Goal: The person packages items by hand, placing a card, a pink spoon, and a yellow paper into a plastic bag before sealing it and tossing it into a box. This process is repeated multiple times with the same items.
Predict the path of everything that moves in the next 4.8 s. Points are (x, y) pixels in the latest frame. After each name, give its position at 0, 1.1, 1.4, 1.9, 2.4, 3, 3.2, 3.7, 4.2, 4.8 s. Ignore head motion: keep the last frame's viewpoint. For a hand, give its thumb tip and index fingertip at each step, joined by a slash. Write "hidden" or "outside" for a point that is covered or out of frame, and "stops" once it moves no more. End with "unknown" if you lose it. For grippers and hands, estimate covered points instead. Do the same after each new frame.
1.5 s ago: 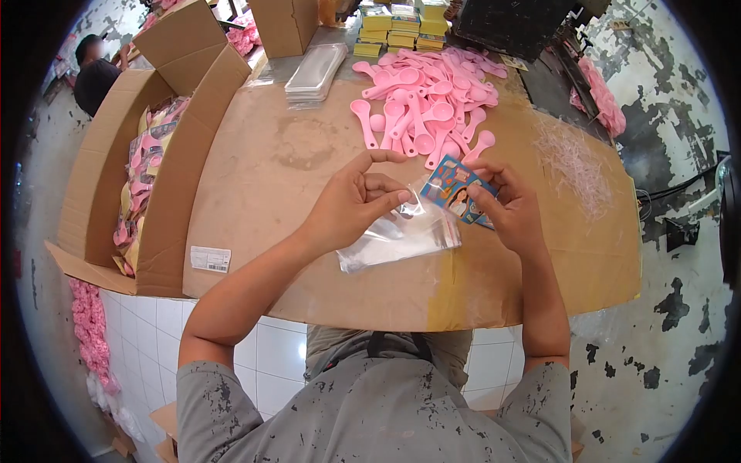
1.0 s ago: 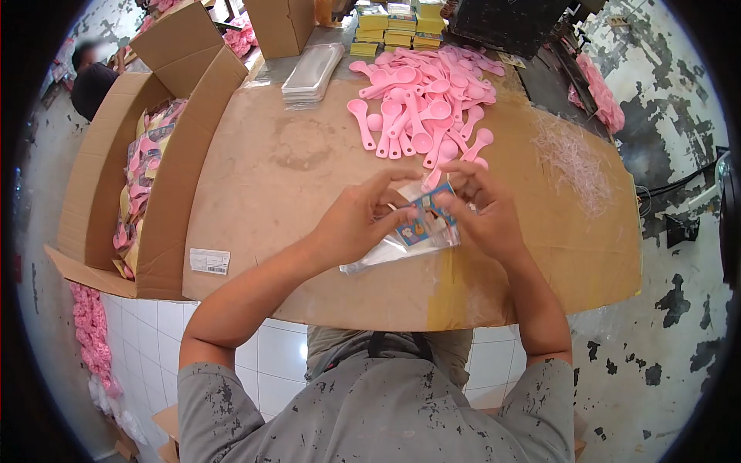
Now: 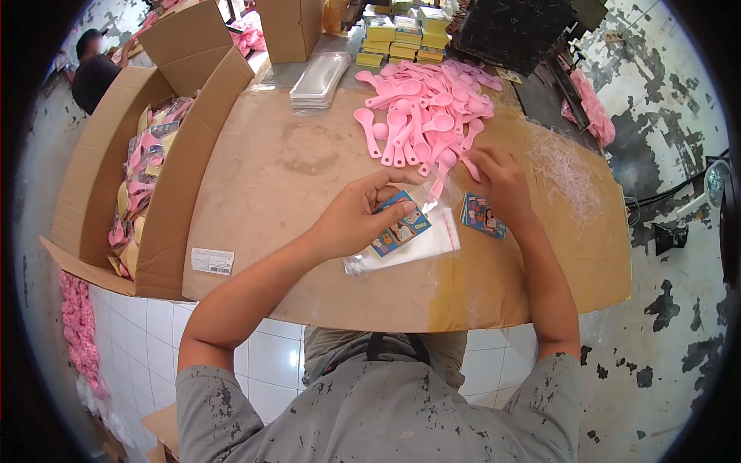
blue picture card with yellow back: (398, 223) (398, 256) (402, 256) (408, 258) (407, 255) (418, 239) (421, 238) (425, 234) (428, 235) (422, 223)
clear plastic bag: (394, 231) (400, 246) (433, 217) (409, 247) (409, 246) (419, 234) (422, 233) (425, 232) (428, 234) (422, 222)
pink plastic spoon: (471, 160) (397, 258) (433, 217) hidden hidden hidden hidden hidden hidden hidden
left hand: (413, 208)/(420, 180) (421, 226)/(432, 206) (416, 239)/(432, 183) (415, 223)/(425, 179) (414, 222)/(428, 184) (417, 202)/(423, 188) (418, 203)/(424, 194) (411, 202)/(424, 191) (412, 205)/(423, 199) (404, 194)/(417, 180)
right hand: (477, 167)/(470, 153) (446, 209)/(436, 199) (460, 208)/(454, 195) (442, 188)/(441, 175) (487, 178)/(488, 177) (553, 179)/(553, 162) (459, 216)/(451, 195) (454, 205)/(450, 201) (458, 213)/(451, 203) (445, 227)/(435, 202)

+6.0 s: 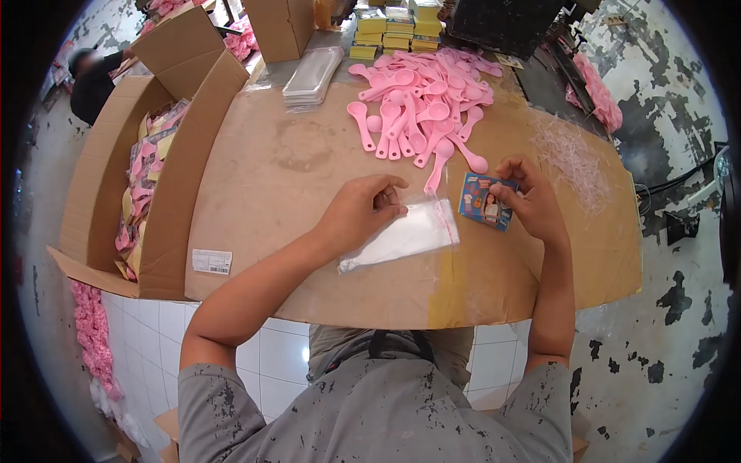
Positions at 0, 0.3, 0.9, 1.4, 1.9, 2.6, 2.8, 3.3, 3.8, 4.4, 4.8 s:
blue picture card with yellow back: (486, 199) (452, 216) (453, 199) (454, 198) (425, 205) (390, 223) (390, 223) (395, 231) (391, 239) (388, 236) (394, 245)
clear plastic bag: (399, 235) (386, 229) (383, 232) (384, 229) (390, 234) (386, 230) (387, 230) (388, 239) (386, 240) (387, 237) (389, 245)
pink plastic spoon: (470, 155) (470, 155) (470, 155) (470, 155) (470, 155) (467, 152) (467, 137) (443, 175) (448, 184) (457, 171) (442, 180)
left hand: (404, 211)/(402, 197) (393, 192)/(396, 177) (408, 204)/(406, 175) (408, 204)/(406, 172) (413, 214)/(418, 182) (404, 202)/(410, 190) (404, 200)/(409, 188) (409, 208)/(418, 198) (411, 206)/(420, 196) (408, 209)/(411, 197) (411, 213)/(421, 203)
right hand: (491, 192)/(496, 181) (464, 213)/(455, 205) (467, 195)/(463, 174) (468, 195)/(465, 174) (449, 197)/(452, 184) (472, 155)/(469, 142) (473, 145)/(470, 123) (458, 156)/(464, 122) (465, 163)/(473, 130) (478, 151)/(485, 125) (457, 163)/(464, 134)

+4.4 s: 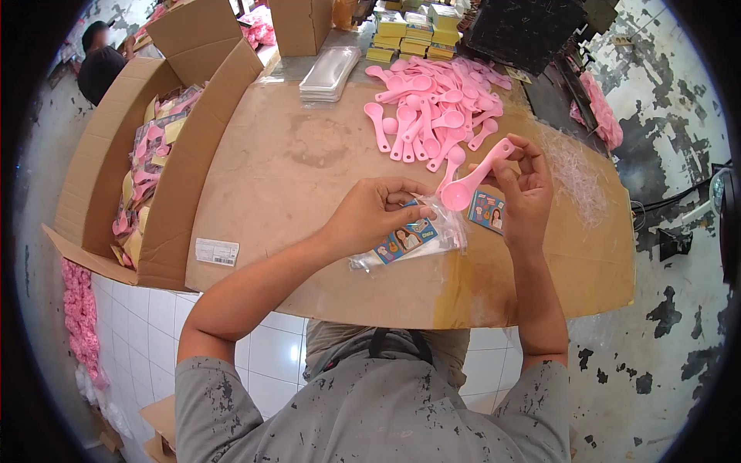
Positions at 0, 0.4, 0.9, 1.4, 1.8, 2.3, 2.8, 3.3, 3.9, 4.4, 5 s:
blue picture card with yellow back: (404, 235) (409, 244) (403, 241) (400, 252) (451, 244) (419, 257) (410, 258) (417, 241) (424, 227) (431, 226) (433, 233)
clear plastic bag: (402, 236) (403, 244) (402, 241) (401, 240) (451, 238) (423, 244) (414, 250) (419, 235) (426, 222) (432, 222) (435, 230)
pink plastic spoon: (475, 177) (461, 185) (450, 192) (395, 237) (446, 249) (442, 219) (437, 235) (440, 216) (447, 198) (449, 192) hidden
left hand: (425, 210)/(427, 199) (428, 215)/(436, 206) (426, 204)/(432, 197) (429, 200)/(435, 205) (431, 222)/(451, 192) (434, 218)/(443, 186) (428, 231)/(436, 186) (431, 210)/(435, 196) (420, 191)/(431, 182) (417, 192)/(424, 187) (411, 204)/(423, 197)
right hand: (496, 160)/(503, 136) (476, 169)/(484, 143) (468, 181)/(480, 158) (465, 193)/(455, 180) (473, 214)/(478, 205) (475, 170)/(481, 163) (447, 190)/(449, 174) (593, 186)/(593, 172) (451, 206)/(443, 194) (461, 196)/(453, 191) (466, 210)/(460, 199)

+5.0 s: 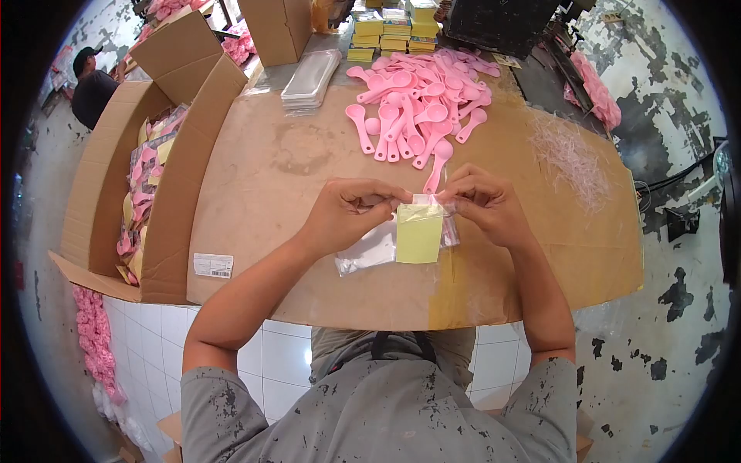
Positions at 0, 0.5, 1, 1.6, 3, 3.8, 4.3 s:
blue picture card with yellow back: (418, 234) (415, 235) (415, 234) (419, 214) hidden hidden hidden
clear plastic bag: (419, 230) (415, 231) (415, 230) (419, 212) hidden hidden hidden
blue picture card with yellow back: hidden hidden hidden hidden (470, 200) (445, 206) (435, 187)
left hand: (393, 205)/(405, 197) (399, 201)/(403, 194) (399, 201)/(405, 189) (402, 212)/(406, 200) (395, 213)/(398, 202) (388, 185)/(396, 186) (400, 198)/(403, 201)
right hand: (452, 207)/(442, 196) (445, 209)/(437, 199) (442, 213)/(435, 180) (443, 211)/(436, 164) (487, 204)/(484, 192) (457, 206)/(452, 188) (452, 184)/(445, 161)

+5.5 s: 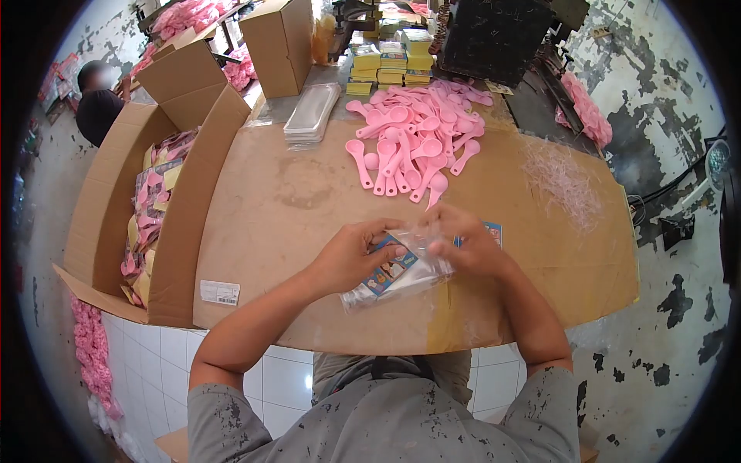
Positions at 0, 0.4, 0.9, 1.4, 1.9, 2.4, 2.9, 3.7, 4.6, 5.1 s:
blue picture card with yellow back: (387, 264) (379, 249) (383, 253) (384, 259) (391, 269) (397, 266) (386, 282) (393, 268) (399, 261) (400, 261)
clear plastic bag: (388, 269) (377, 255) (380, 262) (381, 262) (386, 274) (393, 265) (385, 276) (393, 262) (399, 257) (400, 257)
pink plastic spoon: (435, 191) (433, 197) (430, 195) (394, 235) (395, 283) (382, 291) hidden hidden hidden hidden
left hand: (400, 249)/(406, 233) (392, 228)/(397, 216) (398, 238)/(403, 221) (398, 233)/(409, 223) (400, 258)/(418, 224) (393, 239)/(402, 208) (392, 247)/(398, 202) (389, 226)/(397, 197) (395, 233)/(401, 224) (393, 228)/(399, 222)
right hand: (429, 243)/(423, 233) (444, 213)/(429, 205) (446, 176)/(446, 137) (431, 206)/(420, 181) (435, 246)/(426, 240) (422, 214)/(426, 202) (408, 216)/(409, 202) (593, 197)/(593, 179) (584, 192)/(579, 178) (579, 174)/(579, 174)

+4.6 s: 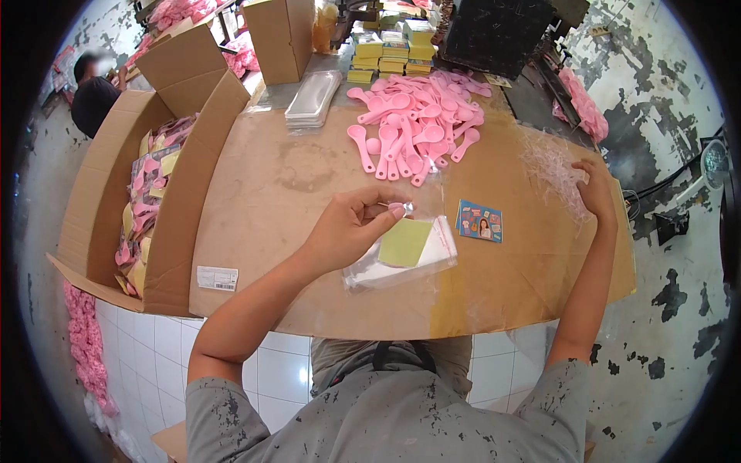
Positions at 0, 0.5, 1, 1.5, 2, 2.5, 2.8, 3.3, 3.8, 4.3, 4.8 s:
blue picture card with yellow back: (404, 242) (405, 242) (403, 238) (403, 238) (403, 240) (403, 239) (406, 239) (417, 242) (419, 242) (415, 226) (388, 172)
clear plastic bag: (404, 237) (405, 237) (403, 235) (403, 235) (403, 236) (403, 235) (406, 237) (417, 241) (419, 240) (416, 225) (385, 168)
left hand: (401, 213)/(406, 205) (398, 208)/(404, 203) (395, 203)/(402, 202) (393, 204)/(400, 203) (393, 206)/(400, 204) (393, 204)/(400, 202) (394, 203)/(404, 198) (396, 208)/(406, 198) (402, 216)/(409, 203) (396, 205)/(404, 185) (362, 174)/(365, 162)
right hand: (581, 181)/(577, 168) (577, 164)/(577, 165) (580, 137)/(555, 132) (581, 137)/(559, 132) (576, 151)/(569, 143) (534, 169)/(532, 165) (424, 218)/(416, 204) (441, 210)/(434, 205) (439, 214)/(434, 207) (434, 221)/(426, 186) (473, 190)/(464, 176)

